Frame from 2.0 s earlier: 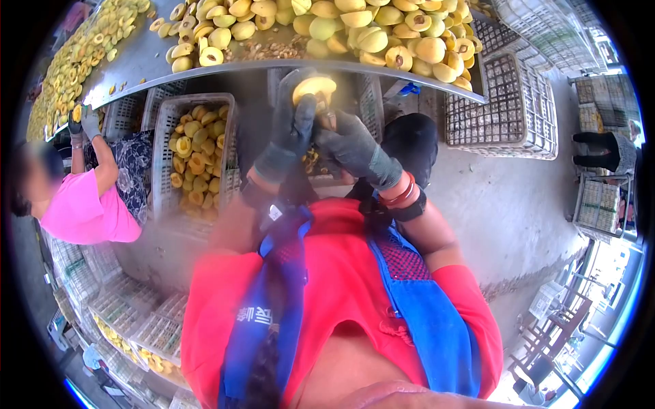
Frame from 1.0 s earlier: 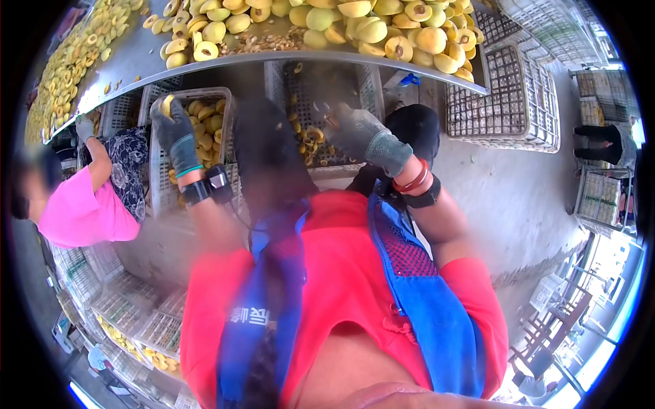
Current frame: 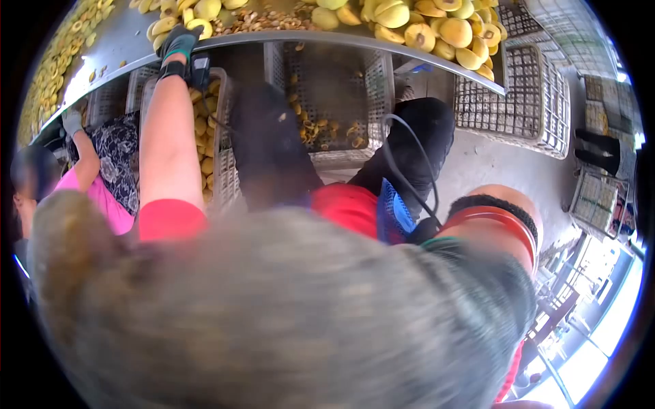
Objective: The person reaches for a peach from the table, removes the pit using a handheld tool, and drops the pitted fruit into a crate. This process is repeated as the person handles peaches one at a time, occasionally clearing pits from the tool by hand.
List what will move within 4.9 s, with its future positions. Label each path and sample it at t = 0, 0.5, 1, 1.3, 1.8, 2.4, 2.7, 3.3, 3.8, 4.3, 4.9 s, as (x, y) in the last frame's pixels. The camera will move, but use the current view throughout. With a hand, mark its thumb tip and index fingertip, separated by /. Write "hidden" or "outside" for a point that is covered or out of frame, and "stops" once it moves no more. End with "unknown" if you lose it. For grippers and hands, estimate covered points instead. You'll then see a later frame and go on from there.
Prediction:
pitting tool with wooden handle: (236, 362) (228, 384) (382, 217) (340, 118) (340, 117) (343, 120) (345, 137) (331, 151) (312, 150) (312, 128) (334, 119)
yellow peach half: (200, 29) (220, 16) (248, 65) (341, 141) (360, 155) (380, 187) (365, 190) (334, 158) (285, 127) hidden hidden
left hand: (202, 27)/(187, 29) (211, 20)/(200, 4) (251, 60)/(222, 28) (297, 102)/(291, 66) (297, 108)/(310, 63) (294, 128)/(305, 61) (305, 151)/(307, 68) (315, 130)/(324, 92) (268, 100)/(282, 79) (191, 38)/(173, 29) (231, 12)/(209, 7)
right hand: (233, 322)/(185, 290) (232, 341)/(174, 307) (364, 249)/(362, 200) (331, 141)/(347, 117) (321, 142)/(336, 121) (326, 136)/(336, 123) (328, 161)/(326, 161) (321, 176)/(323, 176) (312, 182)/(316, 177) (307, 147)/(312, 148) (323, 132)/(325, 133)

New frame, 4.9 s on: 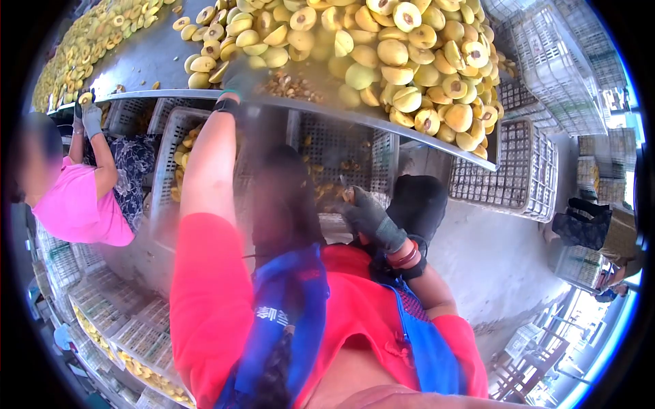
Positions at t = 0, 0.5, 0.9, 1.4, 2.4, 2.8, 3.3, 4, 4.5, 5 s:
pitting tool with wooden handle: (348, 193) (353, 191) (372, 189) (357, 105) (351, 187) (351, 189) (388, 183) (391, 177) (390, 189) (386, 170)
yellow peach half: hidden (315, 97) (343, 143) (284, 124) (335, 175) (339, 174) (347, 167) (348, 176) (338, 167) (342, 175)
left hand: (268, 71)/(249, 59) (315, 117)/(312, 95) (336, 162)/(343, 133) (296, 147)/(271, 104) (337, 200)/(323, 141) (346, 201)/(335, 137) (339, 185)/(323, 132) (354, 185)/(347, 155) (341, 168)/(325, 140) (342, 179)/(334, 149)
right hand: (338, 204)/(338, 204) (344, 203)/(350, 200) (352, 192)/(369, 173) (346, 113)/(357, 95) (337, 200)/(344, 188) (339, 203)/(337, 197) (369, 193)/(362, 190) (364, 189)/(371, 171) (365, 192)/(375, 177) (358, 183)/(374, 163)

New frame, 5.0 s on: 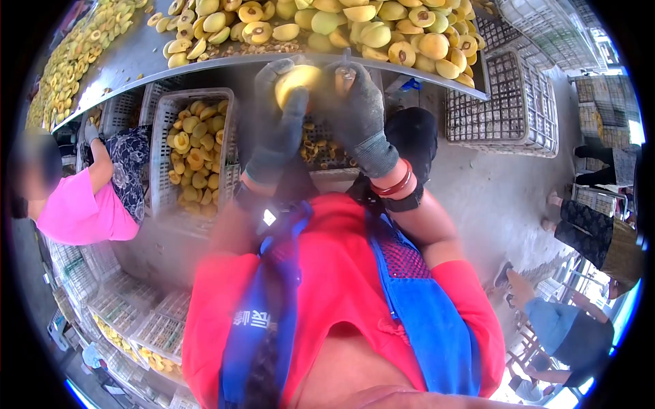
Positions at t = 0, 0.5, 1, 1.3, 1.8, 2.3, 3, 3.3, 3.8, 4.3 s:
pitting tool with wooden handle: (345, 77) (335, 101) (317, 108) (314, 110) (310, 116) (305, 126) (291, 153) (313, 130) (317, 123) (319, 104)
yellow peach half: (299, 86) (280, 80) (298, 86) (297, 88) (293, 91) (292, 98) (219, 106) hidden hidden hidden
yellow peach half: (257, 33) (257, 33) (257, 33) (257, 33) (257, 33) (257, 33) (257, 33) (257, 33) (259, 32) (272, 44)
left hand: (299, 88)/(287, 64) (280, 79)/(271, 59) (304, 98)/(286, 63) (304, 103)/(290, 67) (294, 102)/(286, 70) (289, 107)/(289, 76) (232, 107)/(218, 93) (172, 119)/(161, 118) (263, 30)/(244, 28) (267, 60)/(264, 41)
right hand: (318, 94)/(332, 72) (315, 109)/(327, 92) (300, 120)/(313, 109) (293, 123)/(303, 114) (298, 140)/(298, 135) (299, 151)/(307, 155) (290, 169)/(290, 165) (306, 146)/(308, 148) (311, 137)/(313, 139) (311, 118)/(315, 120)

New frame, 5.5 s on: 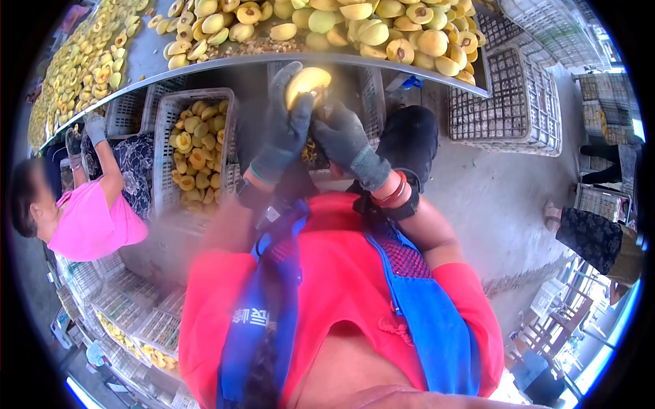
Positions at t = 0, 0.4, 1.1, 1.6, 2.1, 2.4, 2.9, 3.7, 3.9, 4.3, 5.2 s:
pitting tool with wooden handle: (321, 110) (318, 116) (318, 127) (294, 135) (308, 120) (321, 118) (349, 74) (320, 105) (316, 117) (311, 127) (320, 122)
yellow peach half: (307, 87) (306, 89) (310, 99) (247, 99) hidden hidden hidden hidden hidden hidden hidden
yellow peach half: (283, 32) (283, 32) (283, 32) (283, 32) (283, 32) (287, 30) (314, 74) (305, 86) (304, 91) (304, 100) hidden
left hand: (306, 94)/(296, 66) (305, 97)/(298, 70) (307, 109)/(308, 79) (255, 111)/(242, 93) (223, 73)/(211, 69) (292, 35)/(279, 23) (307, 89)/(309, 51) (299, 90)/(304, 66) (300, 91)/(303, 72) (301, 98)/(304, 78) (211, 52)/(197, 48)
right hand: (312, 118)/(317, 116) (312, 131)/(306, 133) (312, 145)/(314, 150) (293, 152)/(298, 153) (301, 133)/(303, 135) (313, 132)/(316, 133) (341, 76)/(339, 87) (308, 122)/(317, 116) (309, 130)/(310, 136) (301, 141)/(304, 147) (316, 135)/(326, 134)

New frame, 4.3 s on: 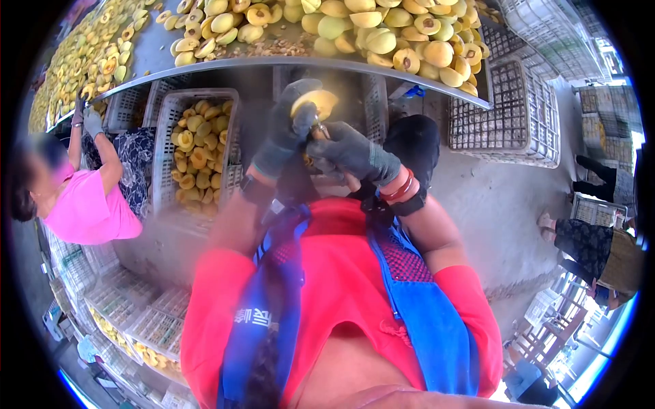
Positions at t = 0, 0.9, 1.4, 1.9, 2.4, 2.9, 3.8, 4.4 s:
pitting tool with wooden handle: (319, 132) (327, 127) (339, 126) (342, 119) (338, 116) (340, 120) (335, 119) (330, 129)
yellow peach half: (258, 14) (258, 14) (270, 15) (307, 35) (315, 96) (324, 99) (315, 102) (316, 103)
left hand: (312, 102)/(315, 83) (221, 51)/(207, 46) (272, 19)/(256, 18) (312, 36)/(306, 21) (316, 92)/(320, 78) (319, 98)/(322, 80) (309, 101)/(310, 82) (314, 100)/(313, 82)
right hand: (309, 145)/(312, 151) (322, 140)/(331, 139) (333, 134)/(343, 134) (341, 132)/(349, 127) (327, 124)/(336, 120) (325, 128)/(336, 119) (322, 127)/(329, 115) (317, 139)/(318, 142)

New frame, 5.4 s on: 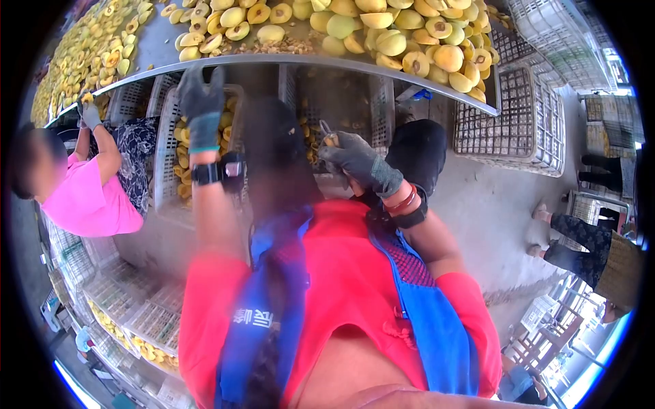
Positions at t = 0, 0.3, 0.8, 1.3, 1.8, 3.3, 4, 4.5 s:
pitting tool with wooden handle: (330, 138) (336, 138) (342, 129) (340, 110) (340, 120) (336, 125) (334, 129) (338, 139)
yellow peach half: (270, 35) (270, 27) (270, 13) (307, 76) (325, 97) (328, 97) (328, 102) (337, 110)
left hand: (220, 69)/(200, 60) (282, 30)/(261, 27) (262, 12)/(272, 11) (302, 80)/(303, 64) (322, 99)/(319, 71) (320, 109)/(319, 76) (321, 116)/(321, 82) (321, 122)/(337, 85)
right hand: (322, 149)/(325, 156) (327, 152)/(332, 158) (332, 141)/(338, 147) (328, 122)/(339, 117) (327, 129)/(331, 123) (321, 139)/(319, 142) (322, 147)/(326, 154) (327, 151)/(333, 163)

